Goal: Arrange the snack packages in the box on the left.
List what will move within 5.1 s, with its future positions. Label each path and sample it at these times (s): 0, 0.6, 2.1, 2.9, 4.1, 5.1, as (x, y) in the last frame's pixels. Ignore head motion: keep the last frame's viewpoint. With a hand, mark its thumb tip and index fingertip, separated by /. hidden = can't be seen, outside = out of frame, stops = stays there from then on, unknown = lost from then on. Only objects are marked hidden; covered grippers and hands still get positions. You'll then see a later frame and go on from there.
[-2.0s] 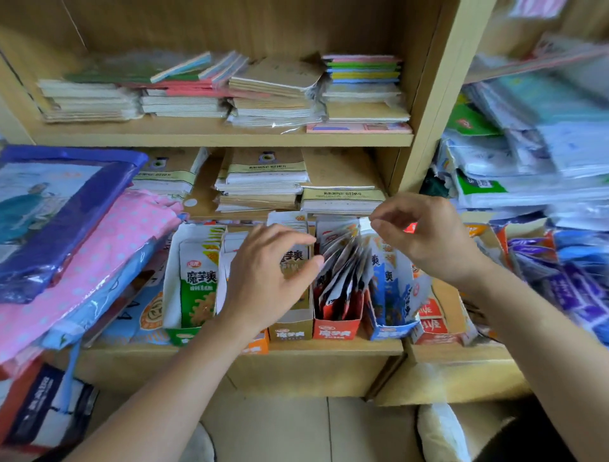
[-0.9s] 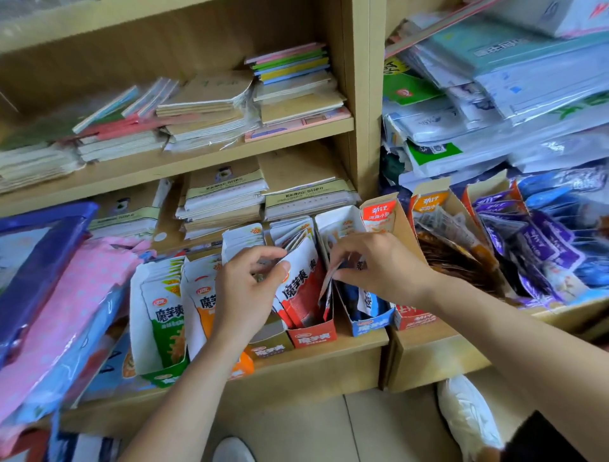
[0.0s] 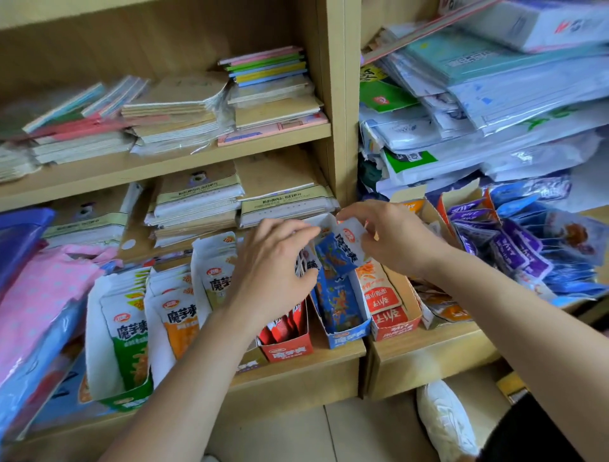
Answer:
bunch of red snack packets: (285, 319) (275, 294) (285, 309) (285, 311) (283, 311) (282, 320)
red konjac snack packet: hidden hidden (262, 289) (269, 260) (267, 269) (271, 266)
blue konjac snack packet: (340, 250) (325, 274) hidden hidden hidden hidden
left hand: (314, 264)/(317, 222) (283, 297)/(264, 259) (239, 267)/(251, 268) (246, 245)/(250, 234) (251, 256)/(258, 251) (259, 288)/(268, 286)
right hand: (369, 233)/(337, 212) (309, 275)/(292, 242) (290, 287)/(268, 258) (303, 288)/(289, 283) (299, 288)/(294, 276) (299, 292)/(297, 289)

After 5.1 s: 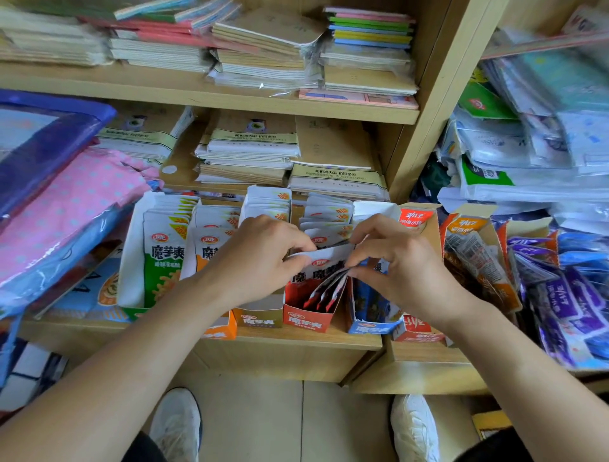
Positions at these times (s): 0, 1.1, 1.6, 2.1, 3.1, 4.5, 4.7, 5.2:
bunch of red snack packets: (322, 291) (315, 291) (315, 291) (315, 291) (320, 300) (317, 297) (318, 301) (319, 303)
red konjac snack packet: hidden (330, 257) (352, 239) (364, 248) (397, 220) (328, 274) (324, 291) hidden
red konjac snack packet: (317, 267) (307, 251) (291, 246) (302, 244) (323, 261) stops
left hand: (309, 252)/(318, 254) (306, 256)/(313, 238) (278, 225)/(280, 222) (286, 226)/(292, 219) (312, 299)/(326, 292) (306, 284)/(310, 251) (307, 296)/(318, 286) (303, 310)/(315, 294)
right hand: (348, 270)/(348, 266) (344, 261)/(338, 245) (385, 219)/(379, 229) (400, 213)/(403, 218) (446, 203)/(448, 170) (350, 266)/(337, 256) (348, 291)/(332, 276) (354, 280)/(340, 279)

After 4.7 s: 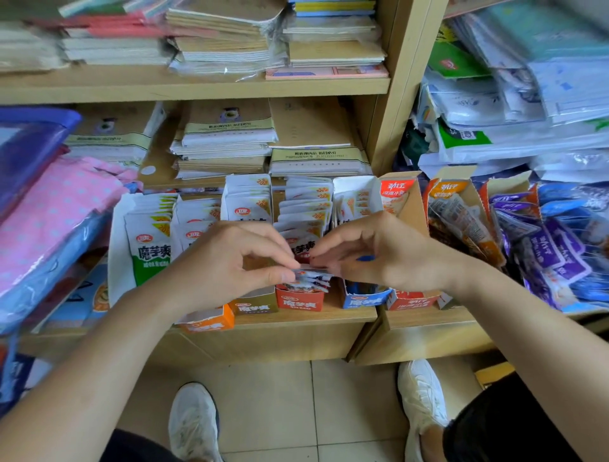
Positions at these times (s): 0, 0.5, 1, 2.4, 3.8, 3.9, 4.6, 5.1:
bunch of red snack packets: (306, 280) (308, 282) (307, 279) (302, 259) stops
red konjac snack packet: (303, 243) (303, 243) (305, 228) hidden hidden hidden hidden hidden
left hand: (293, 276)/(303, 265) (290, 290)/(302, 274) (288, 286)/(299, 277) (291, 233)/(281, 197) (288, 176)/(292, 180) (286, 174)/(288, 180) (296, 305)/(296, 282) (247, 317)/(249, 280)
right hand: (334, 266)/(316, 254) (340, 256)/(326, 256) (326, 204)/(330, 207) (321, 238)/(326, 192) (337, 201)/(327, 179) (335, 203)/(327, 186) (362, 283)/(354, 269) (321, 325)/(303, 288)

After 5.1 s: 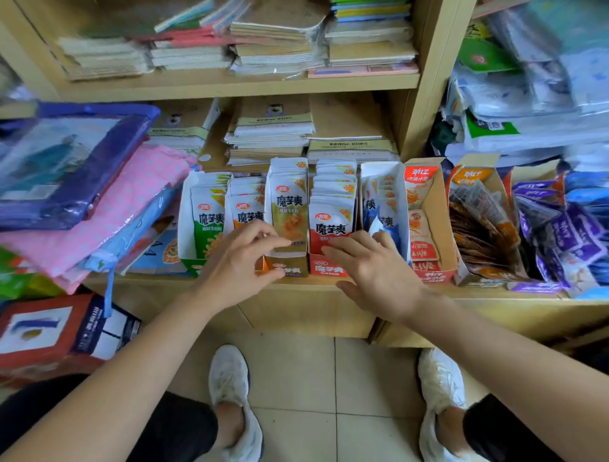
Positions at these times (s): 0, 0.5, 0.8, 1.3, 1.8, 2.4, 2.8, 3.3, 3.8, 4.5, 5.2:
blue konjac snack packet: (383, 231) (383, 231) (383, 245) (399, 245) (393, 226) (410, 211) (422, 187) (410, 203) (427, 176) (402, 223) (412, 211)
blue konjac snack packet: hidden hidden hidden hidden hidden hidden hidden (369, 212) (387, 223) (395, 217) (407, 209)
left hand: (282, 272)/(285, 242) (274, 274)/(278, 254) (326, 254)/(326, 240) (385, 243)/(399, 237) (384, 205)/(387, 195) (379, 192)/(386, 169) (365, 192)/(371, 183) (372, 192)/(375, 190) (394, 194)/(391, 190) (402, 181)/(388, 177) (368, 193)/(371, 194)
right hand: (343, 286)/(330, 252) (350, 271)/(319, 264) (372, 238)/(360, 226) (401, 245)/(398, 237) (427, 202)/(427, 192) (424, 200)/(423, 185) (446, 178)/(445, 166) (427, 189)/(421, 184) (445, 170)/(439, 173) (398, 213)/(398, 209) (413, 202)/(419, 207)

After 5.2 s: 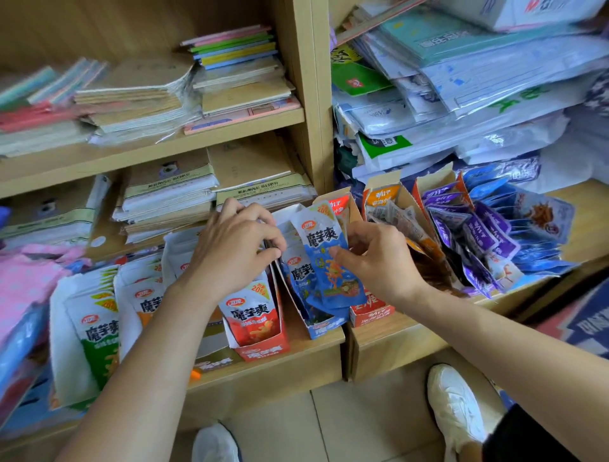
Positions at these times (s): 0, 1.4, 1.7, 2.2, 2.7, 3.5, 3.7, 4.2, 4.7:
blue konjac snack packet: (333, 257) (366, 208) (368, 215) (375, 209) (326, 257) (318, 301) (313, 310) (315, 303) (321, 304)
blue konjac snack packet: (327, 254) (362, 207) (365, 213) (372, 208) (328, 263) (318, 304) (314, 313) (315, 306) (322, 306)
blue konjac snack packet: (304, 281) (311, 283) (307, 284) (305, 284) (282, 241) (308, 284) (308, 303) (307, 298) (308, 290)
left hand: (282, 248)/(285, 249) (307, 250)/(300, 235) (307, 269)/(292, 244) (303, 256)/(297, 251) (282, 212)/(279, 215) (310, 276)/(312, 275) (294, 262)/(299, 262) (295, 241)/(289, 224) (300, 247)/(293, 232)
right hand: (331, 246)/(339, 248) (376, 196)/(378, 182) (376, 200)/(378, 186) (384, 198)/(384, 181) (335, 245)/(334, 229) (321, 299)/(328, 258) (329, 315)/(312, 294) (328, 309)/(316, 287) (329, 297)/(320, 272)

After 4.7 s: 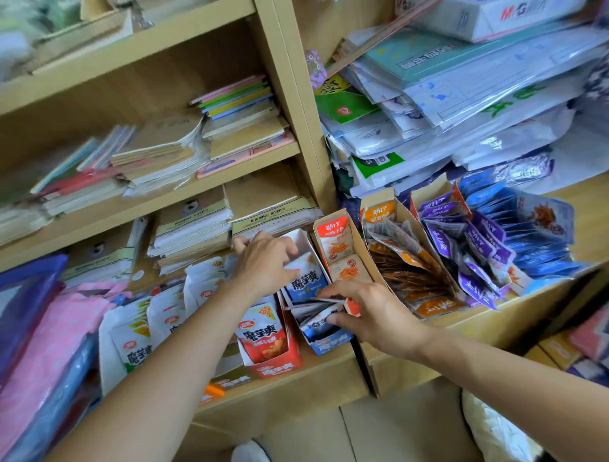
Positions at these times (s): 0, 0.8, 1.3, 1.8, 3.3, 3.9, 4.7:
blue snack display box: (314, 297) (304, 285) (312, 304) (299, 266) (295, 261) (308, 286) (317, 316)
blue konjac snack packet: (321, 322) (307, 296) (315, 309) (298, 252) (294, 259) (309, 288) (318, 319)
blue konjac snack packet: (322, 324) (308, 298) (316, 311) (298, 254) (295, 261) (309, 290) (319, 321)
bunch of blue snack packets: (306, 280) (258, 244) (222, 231) (203, 280) (294, 202) (352, 208) (352, 237)
left hand: (304, 268)/(297, 255) (249, 225)/(248, 222) (208, 209)/(210, 218) (193, 244)/(191, 247) (281, 201)/(276, 178) (280, 228)/(285, 233) (308, 287)/(307, 258)
right hand: (329, 315)/(320, 292) (314, 285)/(307, 270) (318, 294)/(316, 290) (305, 237)/(306, 236) (309, 223)/(309, 206) (351, 226)/(357, 205) (351, 253)/(353, 227)

